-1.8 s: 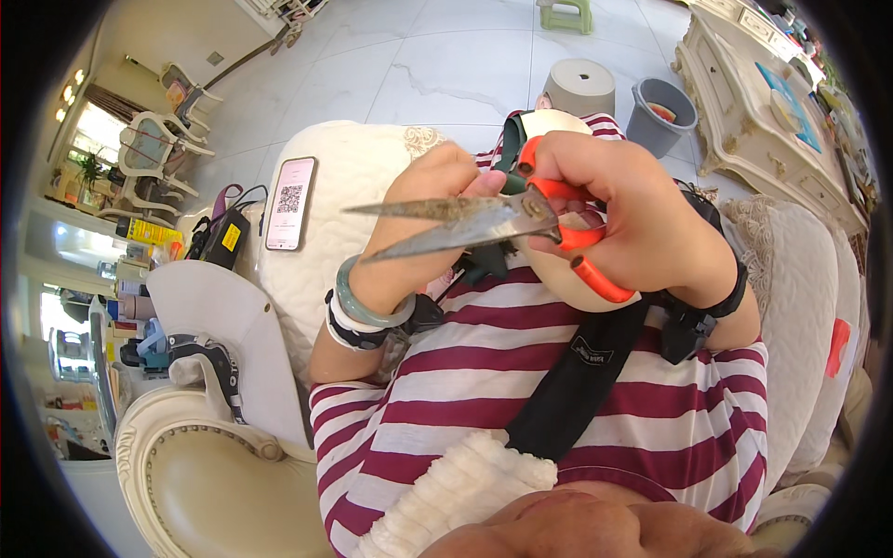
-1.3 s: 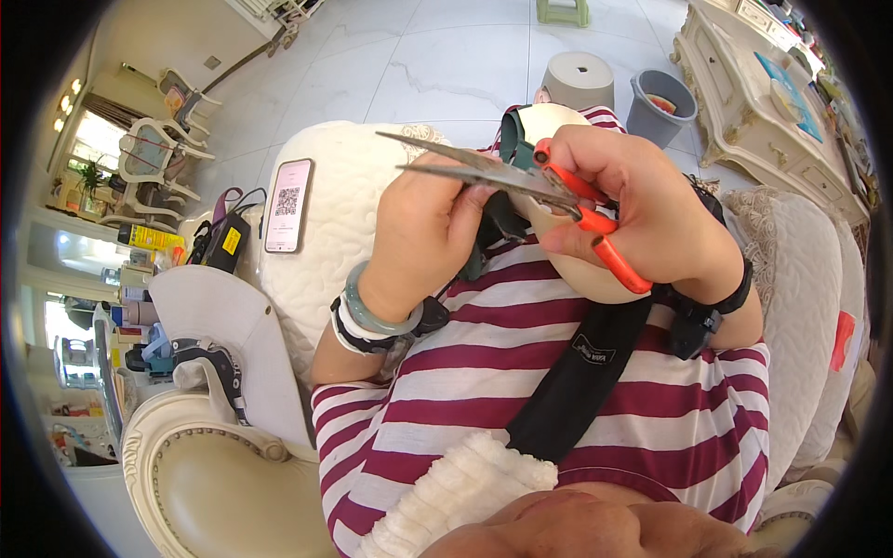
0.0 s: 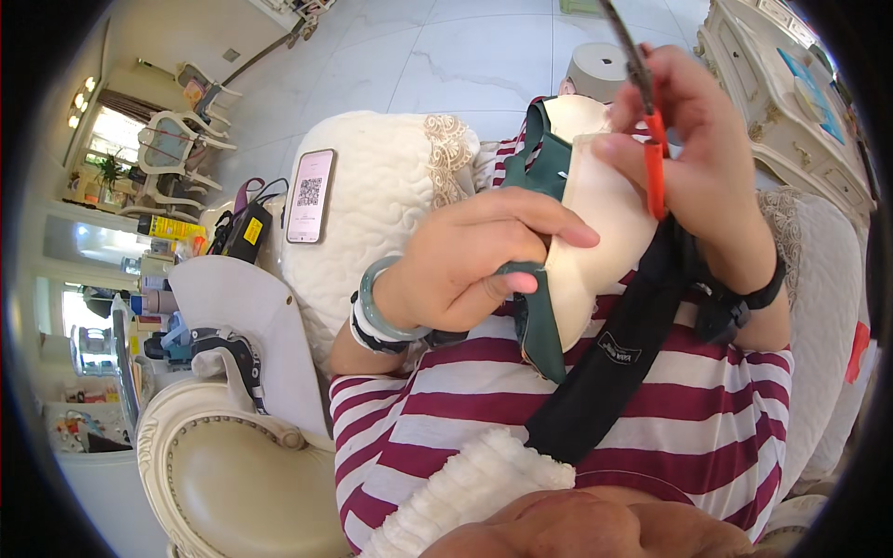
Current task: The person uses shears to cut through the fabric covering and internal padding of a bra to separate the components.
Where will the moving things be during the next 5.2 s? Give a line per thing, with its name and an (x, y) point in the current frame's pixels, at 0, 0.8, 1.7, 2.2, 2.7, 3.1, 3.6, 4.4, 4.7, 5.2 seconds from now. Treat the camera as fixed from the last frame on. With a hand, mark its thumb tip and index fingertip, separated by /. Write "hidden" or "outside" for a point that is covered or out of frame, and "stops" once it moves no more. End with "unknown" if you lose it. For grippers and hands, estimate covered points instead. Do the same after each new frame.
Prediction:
red-handled shears: (647, 100) (666, 340) (665, 344) (664, 346) (650, 334) (713, 255) (554, 200) (581, 212) (560, 251) (575, 209)
green bra with cream padded cups: (569, 223) (577, 239) (578, 236) (571, 225) (569, 236) (576, 229) (560, 262) (559, 263) (553, 216) (557, 264)
left hand: (538, 293)/(532, 272) (535, 303)/(538, 269) (540, 313)/(531, 283) (544, 314)/(532, 284) (534, 311)/(529, 264) (552, 287)/(538, 260) (555, 286)/(549, 246) (570, 277)/(574, 258) (552, 300)/(546, 284) (545, 314)/(523, 294)
right hand: (611, 138)/(624, 106) (705, 456)/(680, 361) unknown

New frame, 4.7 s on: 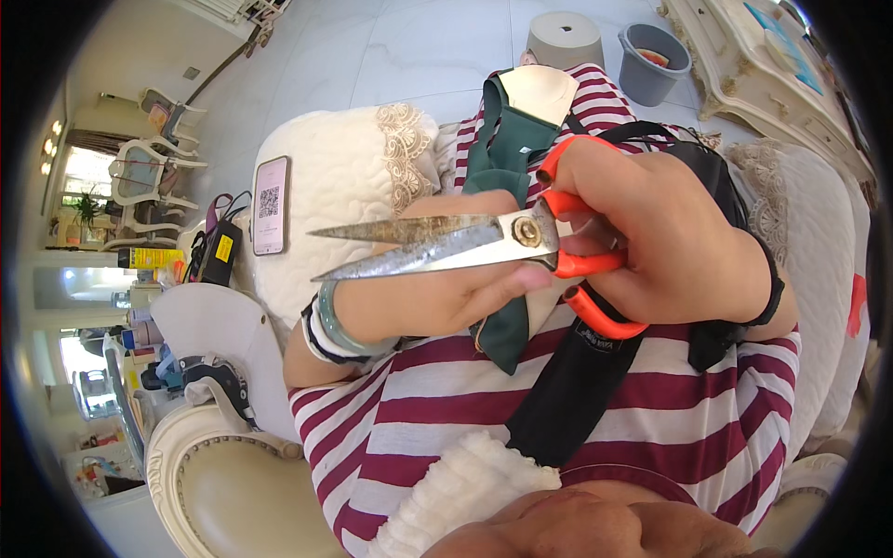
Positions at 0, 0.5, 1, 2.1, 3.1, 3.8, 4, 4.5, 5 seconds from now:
red-handled shears: (525, 233) (537, 185) (663, 291) (651, 322) (558, 192) (644, 154) (740, 223) (660, 271) (654, 285)
green bra with cream padded cups: (513, 195) (524, 248) (542, 246) (548, 240) (541, 252) (544, 213) stops
left hand: (524, 287)/(516, 270) (516, 304)/(490, 284) (522, 293)/(487, 286) (525, 303)/(494, 283) (569, 297)/(569, 256) (531, 270)/(518, 253) (536, 279)/(520, 263) (516, 244)/(516, 232) (521, 253)/(518, 241)
right hand: (584, 242)/(583, 203) (568, 247)/(562, 182) (712, 437)/(678, 318) (683, 441)/(676, 339) (592, 239)/(589, 184) (613, 253)/(629, 151) (692, 361)/(678, 173) (707, 401)/(680, 290) (695, 404)/(675, 302)

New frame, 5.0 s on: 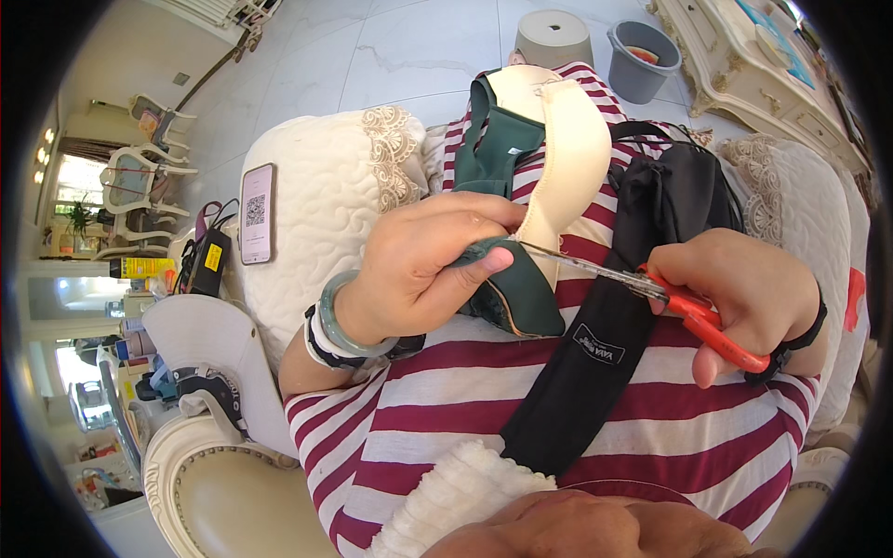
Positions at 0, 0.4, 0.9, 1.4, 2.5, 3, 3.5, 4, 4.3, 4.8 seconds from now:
red-handled shears: (649, 287) (639, 288) (630, 249) (546, 168) (549, 144) (576, 149) (582, 146) (606, 122) (639, 248) (645, 267)
green bra with cream padded cups: (537, 212) (541, 207) (528, 188) (544, 236) (557, 236) (545, 242) (548, 242) (536, 211) (522, 202) (521, 196)
left hand: (508, 256)/(504, 244) (510, 271)/(506, 250) (520, 285)/(532, 269) (504, 252)/(486, 239) (550, 237)/(540, 204) (521, 264)/(489, 252) (518, 271)/(499, 261) (530, 279)/(507, 242) (535, 261)/(502, 230) (536, 252)/(494, 229)
right hand: (692, 411)/(671, 304) (692, 424)/(659, 311) (677, 409)/(617, 283) (581, 214)/(584, 164) (582, 201)/(578, 159) (585, 211)/(595, 177) (592, 214)/(583, 167) (583, 283)/(589, 134) (661, 367)/(665, 250) (671, 384)/(673, 274)

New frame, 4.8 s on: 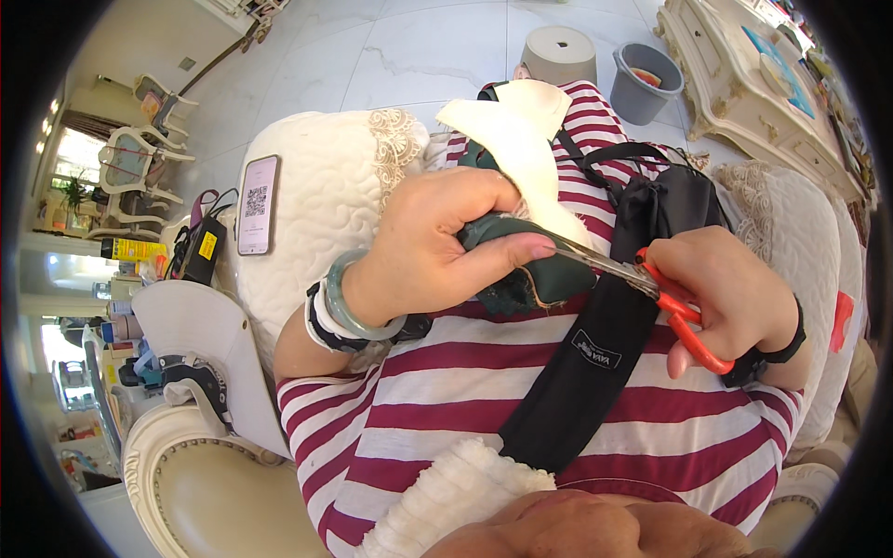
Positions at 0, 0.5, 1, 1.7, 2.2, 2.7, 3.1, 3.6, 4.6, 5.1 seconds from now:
red-handled shears: (639, 278) (627, 274) (600, 250) (687, 112) (536, 227) (593, 167) (673, 146) (666, 246) (595, 227) (593, 195)
green bra with cream padded cups: (527, 202) (530, 201) (534, 193) (564, 202) (561, 268) (560, 240) (566, 213) (561, 181) (549, 222) (548, 204)
left hand: (538, 257)/(500, 232) (531, 256)/(508, 232) (548, 253)/(562, 227) (568, 260)/(544, 239) (537, 277)/(516, 263) (532, 247)/(515, 235) (553, 252)/(546, 225) (524, 202)/(524, 183) (539, 219)/(539, 209) (544, 237)/(558, 223)
right hand: (661, 389)/(665, 286) (641, 381)/(656, 285) (612, 351)/(633, 268) (672, 230)/(653, 181) (587, 259)/(608, 215) (609, 230)/(636, 202) (632, 260)/(646, 156) (680, 367)/(670, 252) (618, 344)/(626, 264) (652, 321)/(609, 236)

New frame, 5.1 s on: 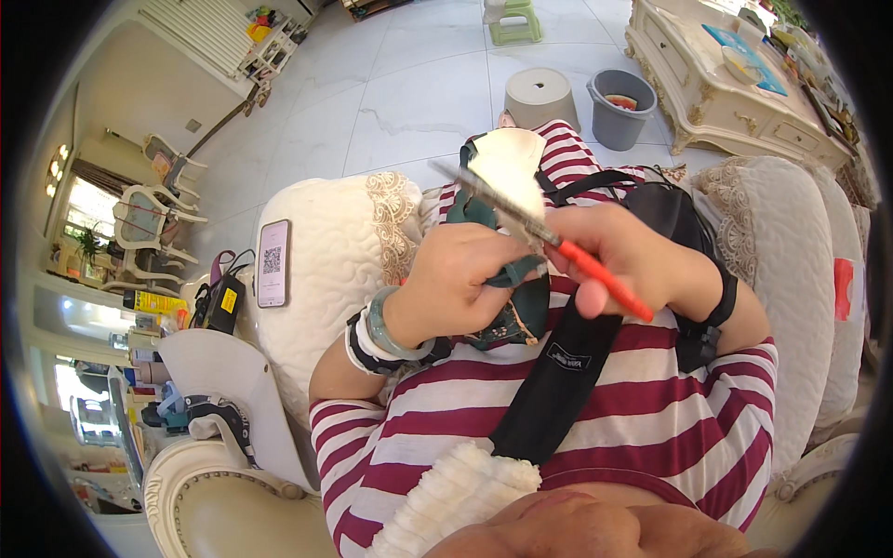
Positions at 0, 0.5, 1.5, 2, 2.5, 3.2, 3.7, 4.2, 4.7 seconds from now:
red-handled shears: (537, 230) (479, 201) (532, 222) (610, 162) (523, 248) (550, 305) (547, 299) (541, 291) (513, 280)
green bra with cream padded cups: (509, 244) (512, 259) (499, 269) (485, 245) (471, 260) (446, 279) (442, 269) (446, 266) (452, 257)
left hand: (510, 272)/(520, 258) (514, 272)/(500, 248) (486, 278)/(474, 263) (457, 260)/(461, 241) (455, 276)/(456, 270) (435, 315)/(413, 303) (443, 314)/(410, 309) (460, 309)/(411, 251) (466, 290)/(390, 180)
right hand: (592, 324)/(566, 262) (528, 234)/(513, 202) (560, 241)/(556, 212) (566, 276)/(593, 155) (541, 324)/(538, 264) (589, 382)/(573, 300) (581, 378)/(575, 297) (580, 367)/(571, 298) (547, 347)/(543, 302)

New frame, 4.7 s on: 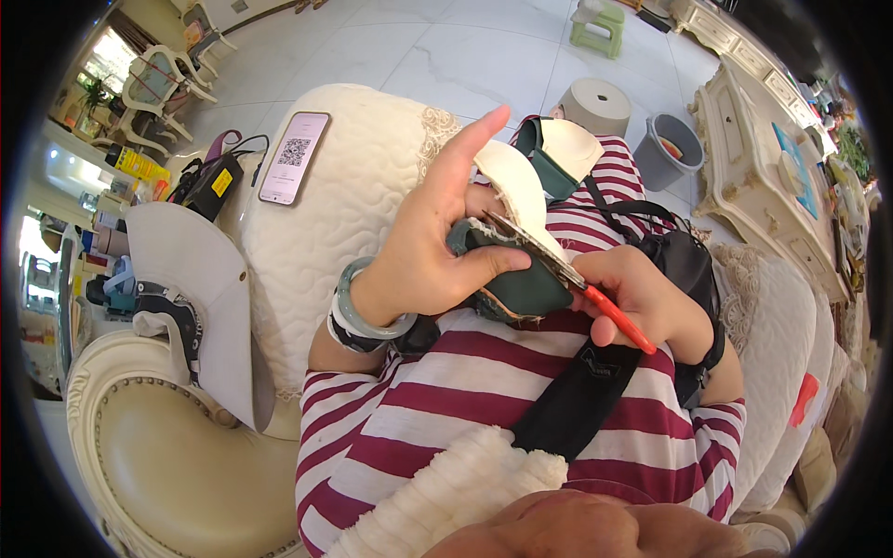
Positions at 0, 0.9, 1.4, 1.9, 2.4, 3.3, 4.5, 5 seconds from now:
red-handled shears: (567, 273) (664, 151) (704, 161) (687, 175) (688, 175) (685, 178) (764, 169) (573, 165)
green bra with cream padded cups: (527, 226) (552, 215) (551, 223) (555, 215) (547, 219) (544, 220) (574, 212) (563, 228)
left hand: (523, 266)/(495, 118) (530, 260)/(560, 128) (517, 192)/(548, 163) (632, 503)/(644, 497) (662, 489)/(675, 482) (680, 482)/(692, 470) (557, 210)/(548, 202) (545, 224)/(545, 216)
right hand: (590, 353)/(577, 305) (641, 166)/(616, 177) (655, 204)/(672, 192) (651, 211)/(661, 201) (652, 207)/(663, 196) (651, 208)/(658, 201) (692, 184)/(717, 181) (575, 200)/(591, 163)

